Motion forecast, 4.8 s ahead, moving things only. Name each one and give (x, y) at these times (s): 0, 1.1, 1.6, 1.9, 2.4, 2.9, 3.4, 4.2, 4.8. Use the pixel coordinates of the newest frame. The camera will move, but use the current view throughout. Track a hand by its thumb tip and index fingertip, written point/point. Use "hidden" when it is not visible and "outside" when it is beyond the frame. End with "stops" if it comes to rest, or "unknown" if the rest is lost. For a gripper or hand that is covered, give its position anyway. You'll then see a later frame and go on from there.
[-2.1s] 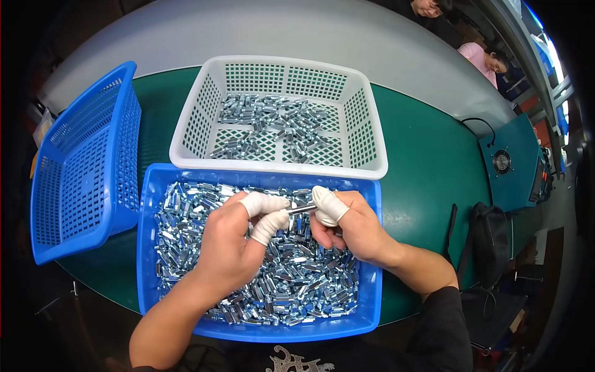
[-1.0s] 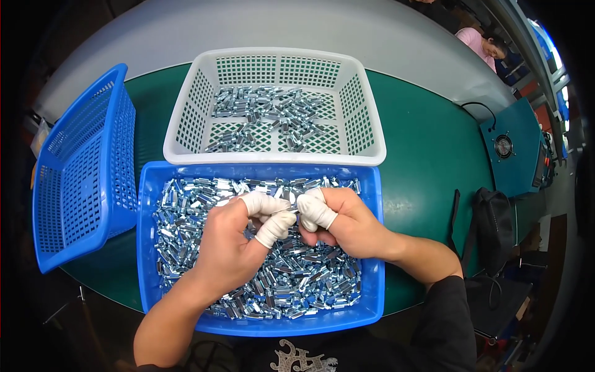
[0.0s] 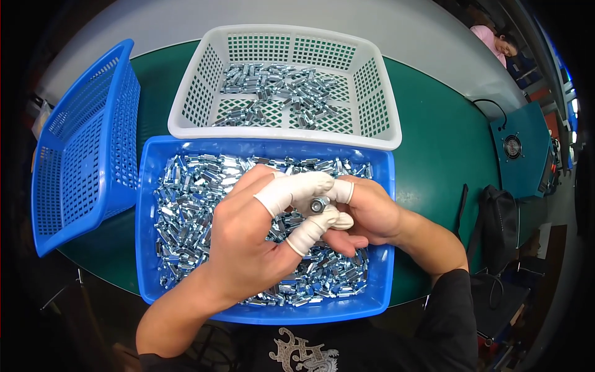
steel gauge rod: hidden (331, 159) (330, 167) (323, 170) (317, 182) (304, 184) (310, 184) (312, 199) (310, 191)
silver hex fitting: hidden hidden (304, 208) (285, 180) (287, 188) (277, 190) (286, 191) (297, 202) hidden
left hand: (325, 215)/(322, 175) (294, 219)/(290, 195) (290, 218)/(287, 207) (274, 186)/(286, 150) (290, 205)/(280, 180) (277, 200)/(273, 183) (294, 198)/(284, 193) (295, 183)/(298, 216) (211, 125)/(192, 97)
right hand: (318, 178)/(326, 223) (353, 133)/(348, 186) (354, 143)/(346, 190) (344, 145)/(340, 190) (340, 158)/(333, 198) (324, 165)/(326, 210) (322, 171)/(329, 204) (322, 187)/(325, 213) (319, 157)/(320, 202)

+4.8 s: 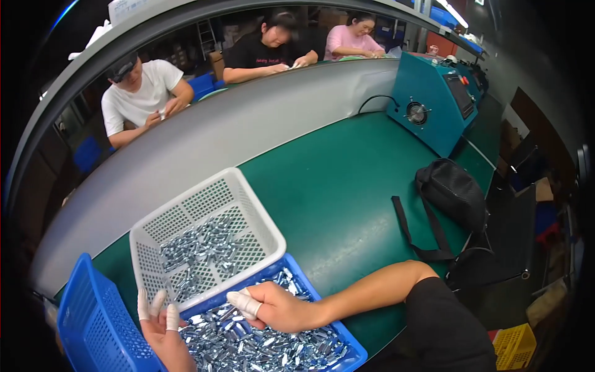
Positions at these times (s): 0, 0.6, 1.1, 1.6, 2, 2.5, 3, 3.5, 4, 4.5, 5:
steel gauge rod: (240, 319) (235, 316) (239, 323) (235, 309) (239, 313) (233, 308) (238, 312) (239, 315) (239, 314) (247, 315) (243, 309)
silver hex fitting: hidden hidden hidden hidden hidden (226, 320) (230, 322) (232, 324) (232, 323) (237, 325) (236, 327)
left hand: (166, 305)/(147, 290) (251, 340)/(239, 334) (255, 354)/(255, 347) (249, 353)/(247, 340) (249, 357)/(250, 346) (229, 332)/(222, 322) (235, 330)/(228, 319) (239, 329)/(227, 324) (235, 316)/(212, 303) (245, 328)/(231, 323) (245, 329)/(231, 319)
right hand: (232, 297)/(255, 320) (238, 299)/(262, 318) (243, 307)/(268, 324) (234, 291)/(250, 310) (237, 296)/(261, 314) (235, 294)/(256, 315) (237, 295)/(261, 316) (237, 297)/(264, 320) (234, 298)/(256, 321) (236, 299)/(262, 329) (235, 303)/(250, 340)

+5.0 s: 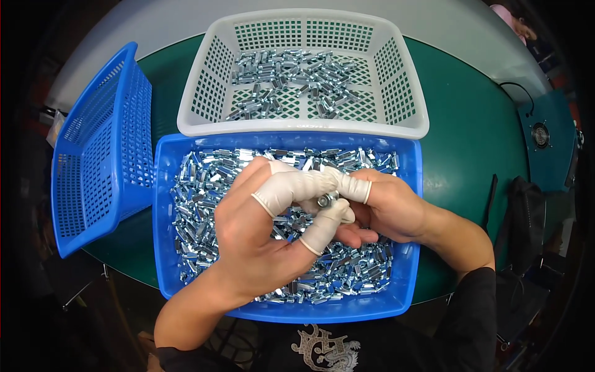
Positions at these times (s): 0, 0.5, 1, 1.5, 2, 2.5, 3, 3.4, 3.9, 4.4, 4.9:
steel gauge rod: (336, 178) (337, 167) (329, 178) (334, 171) (321, 183) (320, 194) (342, 151) (337, 165) (332, 170) stops
silver hex fitting: hidden hidden hidden (317, 208) (297, 188) (311, 199) (293, 164) hidden hidden hidden hidden
left hand: (331, 208)/(333, 185) (260, 132)/(238, 104) (308, 227)/(305, 212) (310, 223)/(309, 203) (304, 199)/(304, 177) (312, 210)/(315, 186) (292, 170)/(289, 158) (275, 135)/(270, 114) (294, 197)/(288, 182) (284, 202)/(293, 184) (296, 188)/(294, 169)
right hand: (333, 163)/(316, 225) (356, 137)/(354, 188) (350, 146)/(353, 199) (360, 139)/(358, 196) (340, 166)/(347, 201) (326, 183)/(334, 217) (362, 124)/(370, 186) (360, 136)/(361, 197) (351, 149)/(362, 198) (355, 142)/(357, 191) (354, 141)/(357, 194)

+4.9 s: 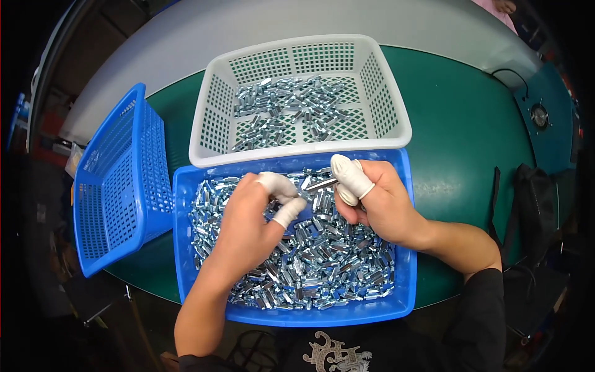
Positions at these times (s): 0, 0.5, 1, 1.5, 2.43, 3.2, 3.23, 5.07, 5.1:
steel gauge rod: (323, 185) (318, 185) (316, 201) (319, 197) (323, 190) (325, 186) (324, 187) (320, 196) (323, 194)
silver hex fitting: (302, 195) (291, 193) (308, 205) (319, 217) hidden hidden hidden hidden hidden
silver hex fitting: hidden hidden hidden hidden hidden (292, 193) (294, 193) (303, 203) (307, 199)
left hand: (297, 205)/(293, 188) (295, 200)/(293, 181) (323, 215)/(316, 193) (330, 223)/(324, 202) (305, 228)/(294, 211) (287, 200)/(295, 186) (288, 201)/(296, 188) (315, 205)/(301, 182) (311, 199)/(297, 176)
right hand: (338, 158)/(348, 205) (333, 169)/(340, 207) (320, 181)/(332, 228) (317, 191)/(315, 234) (336, 160)/(348, 206) (339, 158)/(351, 203) (338, 160)/(350, 204) (324, 183)/(332, 219) (326, 181)/(336, 218)

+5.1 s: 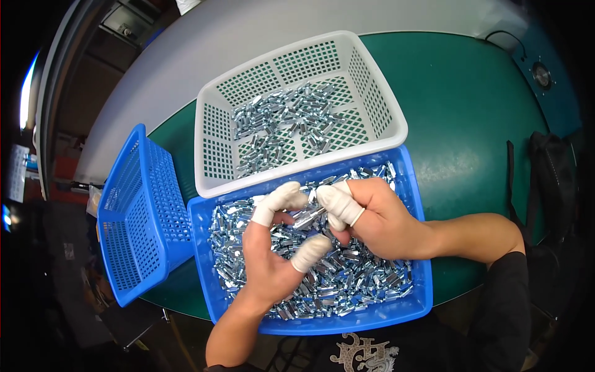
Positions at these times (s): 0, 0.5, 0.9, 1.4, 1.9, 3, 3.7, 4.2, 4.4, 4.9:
steel gauge rod: (323, 209) (323, 193) (319, 201) (321, 204) (320, 198) (320, 211) (318, 209) (315, 212) (323, 218) (326, 209)
silver hex fitting: (307, 218) (296, 209) hidden hidden hidden hidden hidden hidden hidden hidden
silver hex fitting: hidden hidden hidden hidden (293, 209) (299, 222) (298, 219) (309, 221) (313, 222) (314, 217)
left hand: (312, 216)/(296, 194) (296, 220)/(291, 205) (300, 217)/(290, 203) (297, 231)/(283, 215) (293, 224)/(290, 211) (298, 229)/(294, 220) (302, 225)/(295, 221) (298, 227)/(295, 224) (312, 230)/(315, 226) (322, 223)/(312, 212)
right hand: (322, 197)/(340, 231) (333, 173)/(351, 212) (329, 178)/(350, 217) (332, 180)/(353, 219) (334, 175)/(350, 215) (332, 189)/(349, 226) (329, 184)/(349, 228) (326, 196)/(346, 229) (325, 203)/(348, 240) (327, 187)/(347, 231)

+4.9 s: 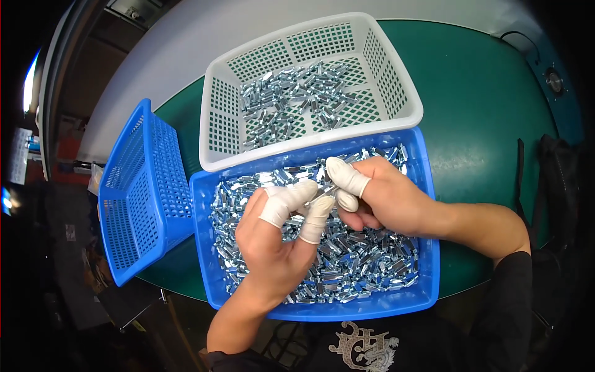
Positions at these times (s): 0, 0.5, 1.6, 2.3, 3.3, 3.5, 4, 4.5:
silver hex fitting: (317, 196) (318, 213) hidden hidden hidden hidden hidden hidden
silver hex fitting: hidden hidden hidden (304, 191) (304, 202) (307, 202) (315, 200) (255, 127)
left hand: (325, 203)/(315, 190) (325, 213)/(317, 200) (305, 207)/(301, 186) (310, 205)/(310, 182) (309, 211)/(304, 200) (323, 212)/(319, 203) (318, 205)/(314, 203) (268, 154)/(240, 124)
right hand: (332, 166)/(350, 213) (326, 178)/(343, 225) (335, 155)/(354, 202) (335, 161)/(350, 199) (331, 178)/(351, 211) (330, 184)/(349, 220) (331, 176)/(349, 214) (342, 159)/(357, 204)

